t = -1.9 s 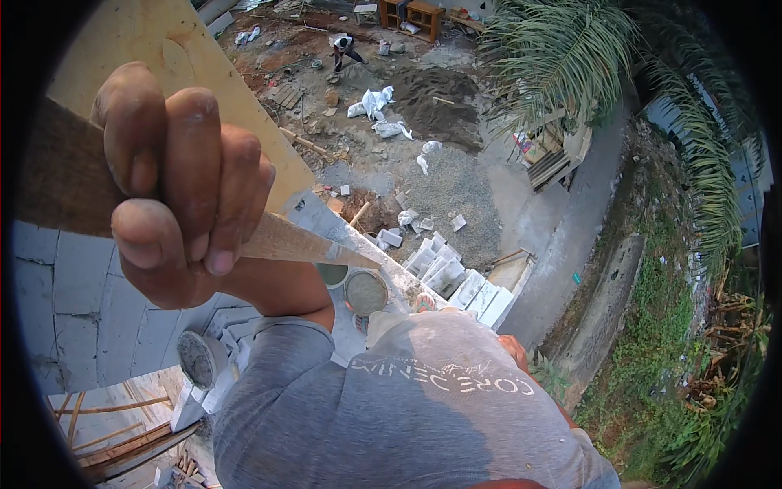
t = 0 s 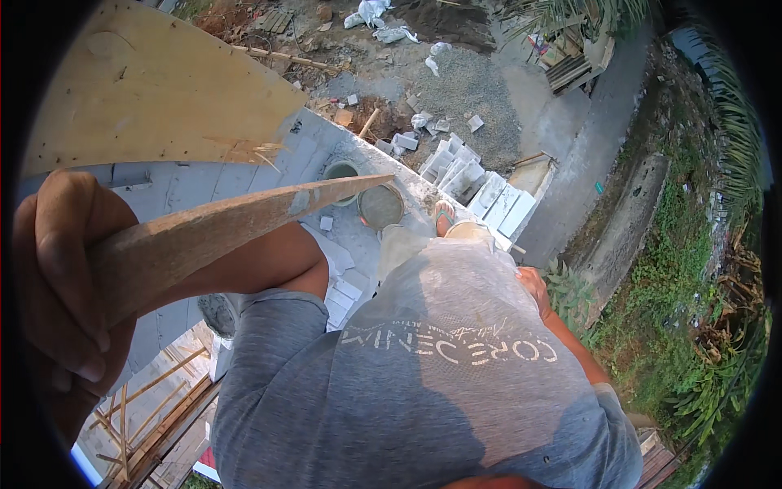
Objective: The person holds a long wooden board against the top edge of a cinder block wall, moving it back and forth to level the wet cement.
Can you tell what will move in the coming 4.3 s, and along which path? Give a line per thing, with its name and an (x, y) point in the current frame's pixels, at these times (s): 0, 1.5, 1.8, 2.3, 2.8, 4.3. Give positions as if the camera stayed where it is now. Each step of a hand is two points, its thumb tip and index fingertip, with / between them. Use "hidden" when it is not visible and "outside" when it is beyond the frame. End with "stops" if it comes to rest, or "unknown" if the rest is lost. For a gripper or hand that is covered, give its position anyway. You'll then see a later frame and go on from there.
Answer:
long wooden board: hidden (224, 286) (244, 259) (256, 247) (260, 242) (268, 247)
right hand: (514, 289)/(518, 270) (493, 298)/(494, 269) (495, 295)/(496, 273) (498, 299)/(501, 280) (499, 297)/(502, 277) (503, 308)/(505, 282)

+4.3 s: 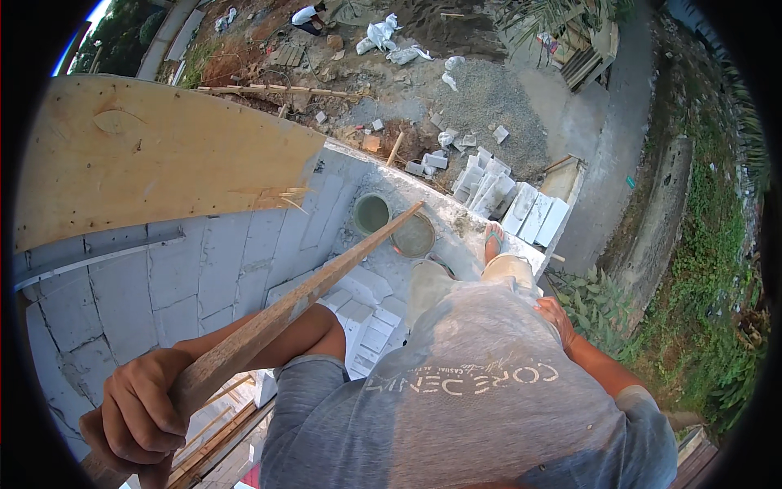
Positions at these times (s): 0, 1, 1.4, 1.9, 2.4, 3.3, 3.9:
long wooden board: (288, 308) (283, 307) (281, 307) (271, 316) (264, 330) (262, 338) (259, 340)
left hand: outside/(135, 457) (151, 471)/(137, 439) (145, 485)/(141, 449) (152, 481)/(149, 439) outside/(158, 462) (178, 482)/(140, 440) (183, 485)/(146, 448)
right hand: (535, 328)/(534, 302) (529, 316)/(530, 297) (537, 313)/(536, 294) (543, 307)/(543, 287) (537, 298)/(535, 281) stops

